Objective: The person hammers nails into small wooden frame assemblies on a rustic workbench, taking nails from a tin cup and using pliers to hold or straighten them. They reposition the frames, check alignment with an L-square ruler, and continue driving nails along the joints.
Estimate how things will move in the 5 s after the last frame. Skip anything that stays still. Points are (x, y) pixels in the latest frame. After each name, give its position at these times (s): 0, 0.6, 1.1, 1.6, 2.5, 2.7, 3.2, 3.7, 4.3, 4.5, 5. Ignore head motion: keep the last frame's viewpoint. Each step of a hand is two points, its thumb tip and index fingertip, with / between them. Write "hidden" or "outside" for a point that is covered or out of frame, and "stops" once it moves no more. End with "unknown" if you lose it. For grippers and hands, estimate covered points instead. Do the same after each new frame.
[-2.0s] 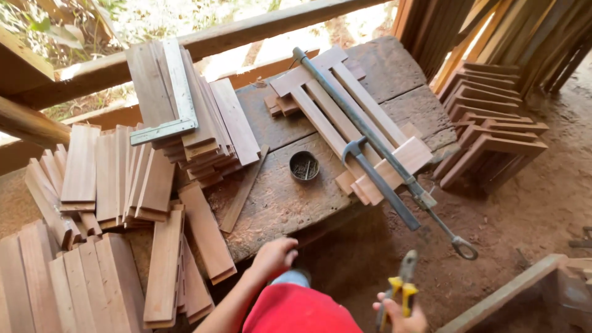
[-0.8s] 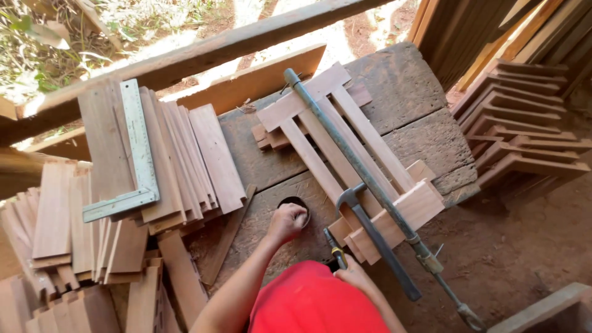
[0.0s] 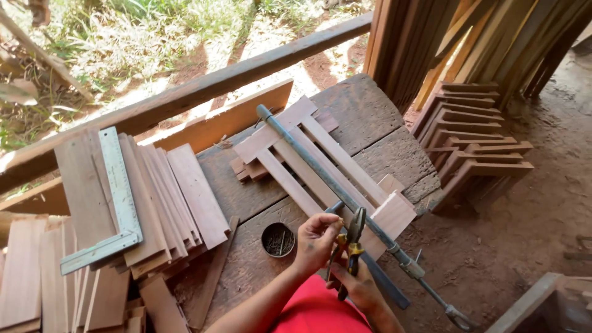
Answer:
yellow-handled pliers: (348, 246) (356, 248) (335, 253) (369, 258) (364, 266) (364, 266) (383, 286) (376, 288) (374, 285) (373, 284) (352, 260)
small nail: (340, 225) (353, 232) hidden hidden hidden hidden hidden hidden hidden hidden (343, 244)
left hand: (337, 224)/(337, 220) (349, 231)/(351, 228) (319, 243)/(326, 233) (345, 248)/(349, 241) (349, 262)/(348, 259) (350, 267)/(351, 262) (361, 295)/(366, 284) (363, 299)/(369, 286) (361, 303)/(366, 287) (360, 302)/(367, 286) (354, 265)/(354, 246)
right hand: (335, 265)/(331, 256) (337, 265)/(339, 249) (333, 267)/(346, 244) (350, 268)/(359, 247) (342, 280)/(355, 250) (344, 281)/(359, 250) (375, 272)/(379, 253) (373, 280)/(380, 262) (362, 278)/(378, 263) (359, 276)/(376, 261) (343, 270)/(355, 247)

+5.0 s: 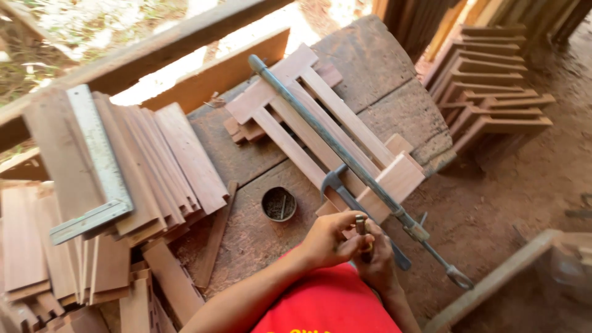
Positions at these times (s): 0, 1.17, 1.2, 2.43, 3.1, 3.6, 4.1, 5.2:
yellow-handled pliers: (363, 235) (357, 230) (357, 232) (208, 227) stops
claw hammer: (356, 207) (356, 207) (356, 207) (363, 216) (371, 225) (361, 208) (349, 186) (284, 129)
small nail: (356, 222) hidden hidden (251, 139) (265, 120) (268, 120) stops
left hand: (367, 244)/(368, 224) (344, 216)/(338, 228) (340, 213)/(336, 225) (247, 139)/(248, 137) (262, 119)/(263, 118) stops
right hand: (352, 244)/(366, 222) (350, 240)/(363, 231) (350, 239)/(364, 230) (373, 241)/(381, 227) (381, 248)/(387, 235) unknown

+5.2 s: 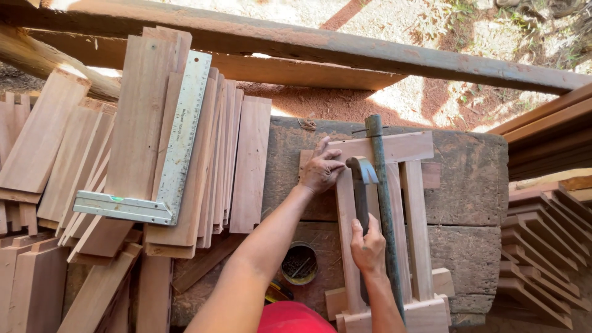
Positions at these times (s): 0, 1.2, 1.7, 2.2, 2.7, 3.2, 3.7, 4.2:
claw hammer: (362, 203) (354, 195) (352, 193) (350, 188) (357, 186) (357, 194) (351, 192) (363, 294)
left hand: (343, 167)/(343, 163) (325, 129)/(325, 126) (323, 129)/(324, 127) (324, 130)/(325, 126) (323, 130)/(325, 129) (324, 132)/(325, 130) (325, 131)/(326, 128) (308, 217)/(309, 213)
right hand: (357, 220)/(365, 211) (356, 217)/(365, 210) (355, 216)/(363, 210) (354, 213)/(362, 208) (357, 208)/(364, 203) (353, 212)/(359, 211) (351, 214)/(356, 210) (359, 304)/(373, 294)

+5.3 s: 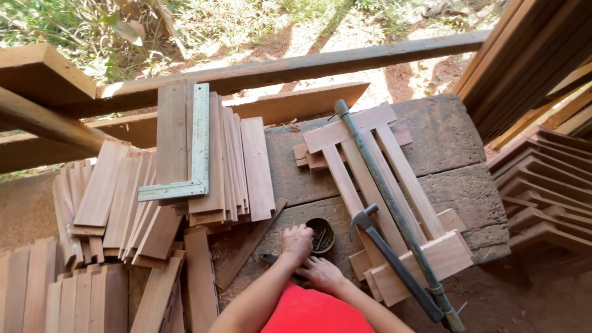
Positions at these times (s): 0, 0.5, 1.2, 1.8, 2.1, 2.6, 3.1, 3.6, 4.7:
yellow-handled pliers: (289, 270) (303, 270) (396, 258) (359, 244) (356, 243) (356, 249) (355, 250) (369, 253) (380, 272)
small nail: hidden hidden hidden (339, 216) (349, 220) (347, 218) (344, 218) (369, 231) hidden
left hand: (308, 237)/(309, 238) (312, 237)/(309, 235) (311, 238)/(316, 233) (335, 212)/(337, 209) (346, 218)/(346, 215) (344, 221)/(346, 213) (349, 230)/(345, 217) (366, 236)/(368, 232) (370, 284)/(379, 271)
right hand: (303, 287)/(293, 271) (315, 289)/(310, 262) (391, 285)/(389, 261) (351, 260)/(350, 241) (346, 266)/(343, 248) (346, 270)/(345, 255) (348, 271)/(348, 257) (360, 259)/(368, 237) (363, 263)/(389, 246)

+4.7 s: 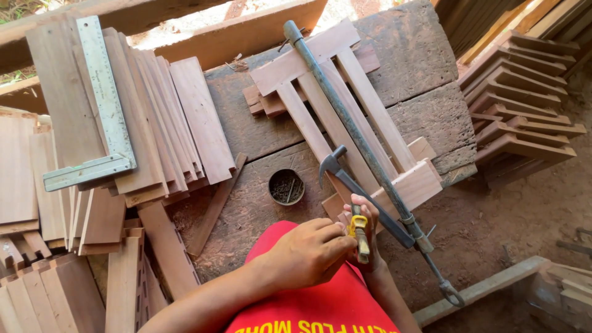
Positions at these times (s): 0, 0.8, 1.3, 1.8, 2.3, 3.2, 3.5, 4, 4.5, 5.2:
yellow-handled pliers: (358, 229) (338, 216) (297, 213) (282, 224) (273, 226) (279, 213) stops
claw hammer: (367, 201) (367, 201) (367, 201) (367, 201) (367, 201) (359, 199) (358, 204) (359, 205) (360, 205) (357, 185)
small nail: hidden (327, 198) (293, 205) (268, 211) (248, 215) (287, 99) (302, 79) (307, 74) stops
left hand: (346, 259)/(354, 246) (340, 211)/(336, 197) (288, 204)/(286, 208) (268, 216)/(272, 237) (242, 216)/(249, 216) (286, 96)/(288, 91) (301, 79)/(302, 78) (308, 76)/(307, 74) (307, 74)/(308, 74) (310, 79)/(309, 79)
right hand: (339, 226)/(365, 207) (333, 230)/(336, 203) (300, 223)/(307, 208) (289, 233)/(301, 217) (291, 240)/(288, 214) (370, 217)/(377, 204) (368, 223)/(376, 212) (368, 227)/(375, 214) (369, 228)/(375, 215) (357, 208)/(365, 193)

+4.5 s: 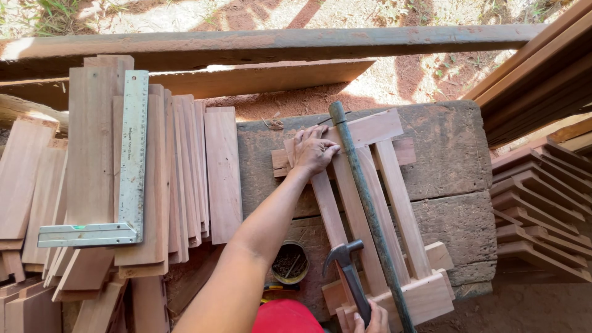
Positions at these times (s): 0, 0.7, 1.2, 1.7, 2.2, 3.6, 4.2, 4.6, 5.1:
claw hammer: (355, 285) (359, 270) (354, 188) (352, 189) (368, 190) (352, 189) stops
left hand: (338, 149)/(338, 148) (339, 154)/(337, 153) (335, 156)/(335, 153) (334, 155)/(335, 153) (326, 155)/(329, 135) (312, 137)/(311, 137) stops
right hand: (360, 314)/(369, 301) (354, 298)/(365, 281) (351, 211)/(362, 197) (350, 211)/(359, 198) (360, 219)/(373, 203) (348, 213)/(355, 205) (344, 209)/(350, 203) stops

